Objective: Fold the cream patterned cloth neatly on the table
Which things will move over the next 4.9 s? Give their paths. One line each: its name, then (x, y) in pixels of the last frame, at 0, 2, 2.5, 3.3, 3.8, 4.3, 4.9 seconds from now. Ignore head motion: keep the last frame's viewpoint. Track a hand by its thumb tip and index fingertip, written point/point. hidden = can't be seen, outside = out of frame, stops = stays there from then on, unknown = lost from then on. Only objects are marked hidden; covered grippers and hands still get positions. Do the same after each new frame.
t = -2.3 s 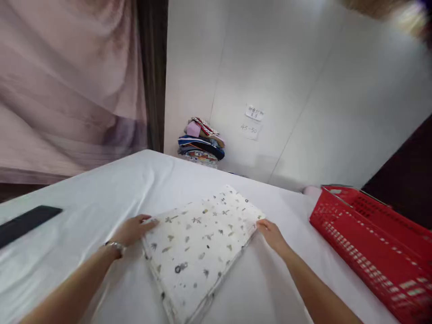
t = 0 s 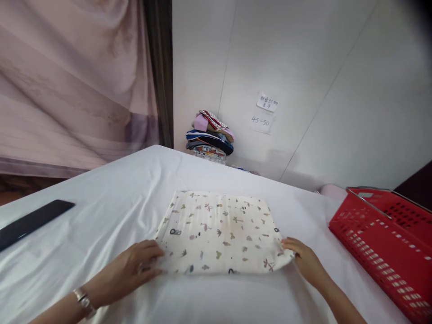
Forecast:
cream patterned cloth: (221, 232) (209, 236) (209, 233) (241, 238) (245, 234) (264, 248) (268, 258)
left hand: (160, 263)/(163, 254) (180, 194)/(186, 187) (188, 194)/(187, 191) (205, 227)/(203, 226) (205, 227)/(205, 222) (238, 282)/(232, 269) (227, 280)/(226, 264)
right hand: (290, 253)/(281, 249) (257, 246)/(255, 233) (281, 252)/(286, 239) (267, 201)/(266, 194) (273, 260)/(280, 243) (313, 287)/(305, 267) (229, 315)/(230, 286)

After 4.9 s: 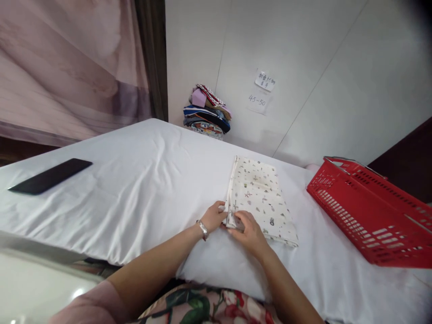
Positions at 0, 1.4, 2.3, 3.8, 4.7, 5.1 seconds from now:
left hand: (229, 214)/(228, 206) (228, 217)/(224, 220) (227, 218)/(222, 214) (228, 208)/(226, 210) (235, 213)/(229, 212) (235, 211)/(231, 207)
right hand: (232, 229)/(232, 215) (230, 229)/(230, 217) (245, 216)/(243, 216) (241, 218)/(240, 213) (243, 220)/(240, 214) (237, 225)/(237, 208)

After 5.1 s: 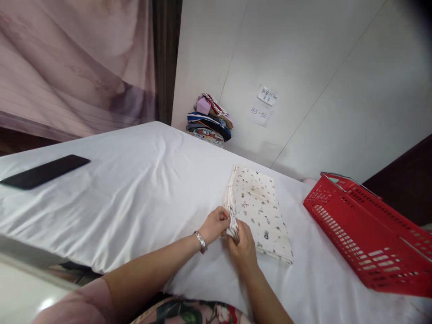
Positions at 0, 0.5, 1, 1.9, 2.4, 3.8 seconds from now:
cream patterned cloth: (259, 212) (258, 212) (258, 213) (257, 212) (255, 210) (250, 204)
left hand: (231, 221)/(227, 217) (227, 220)/(224, 220) (224, 222)/(224, 222) (228, 219)/(226, 219) (231, 217)/(226, 218) (224, 214)/(223, 213)
right hand: (232, 236)/(234, 219) (247, 227)/(245, 224) (251, 226)/(250, 223) (238, 231)/(235, 223) (240, 234)/(232, 220) (283, 255)/(276, 234)

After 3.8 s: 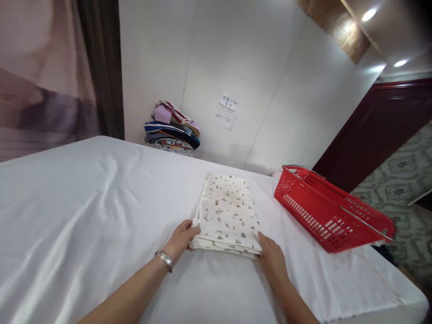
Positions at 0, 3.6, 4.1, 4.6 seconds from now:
cream patterned cloth: (227, 212) (230, 203) (229, 206) (230, 212)
right hand: (265, 253)/(256, 233) (208, 214)/(207, 202) (204, 233)/(202, 235) (204, 249)/(198, 233)

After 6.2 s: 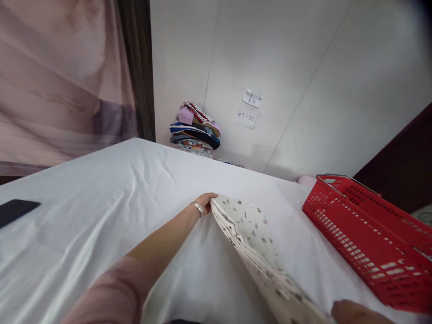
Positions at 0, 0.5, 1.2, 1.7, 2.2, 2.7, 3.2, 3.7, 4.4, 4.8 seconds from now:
cream patterned cloth: (257, 248) (238, 147) (215, 201) (216, 205) (215, 205) (216, 205) (216, 205) (212, 205) stops

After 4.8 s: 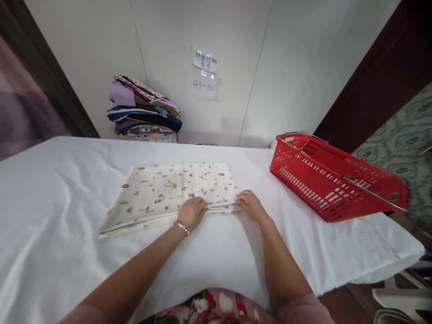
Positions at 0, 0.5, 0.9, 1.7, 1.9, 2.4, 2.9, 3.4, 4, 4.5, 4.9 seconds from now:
cream patterned cloth: (174, 194) (175, 193) (177, 192) (177, 193) (177, 193) (177, 193) (178, 193) (179, 193) (187, 193) (186, 197) (179, 199)
left hand: (205, 207)/(208, 207) (206, 205)/(206, 208) (207, 208)/(207, 209) (207, 210)/(208, 209) (208, 211)/(209, 208) (209, 211)/(209, 211) (208, 212)/(209, 213) (208, 212)/(209, 214) (190, 218)/(193, 217) (137, 230)/(141, 225) (146, 224)/(150, 220)
right hand: (239, 201)/(235, 205) (237, 207)/(233, 205) (241, 205)/(236, 207) (233, 210)/(229, 207) (233, 209)/(229, 208) (234, 208)/(230, 207) (238, 208)/(230, 206) (238, 208)/(231, 207) (239, 209)/(233, 208) (238, 209)/(234, 207) (211, 213)/(206, 213)

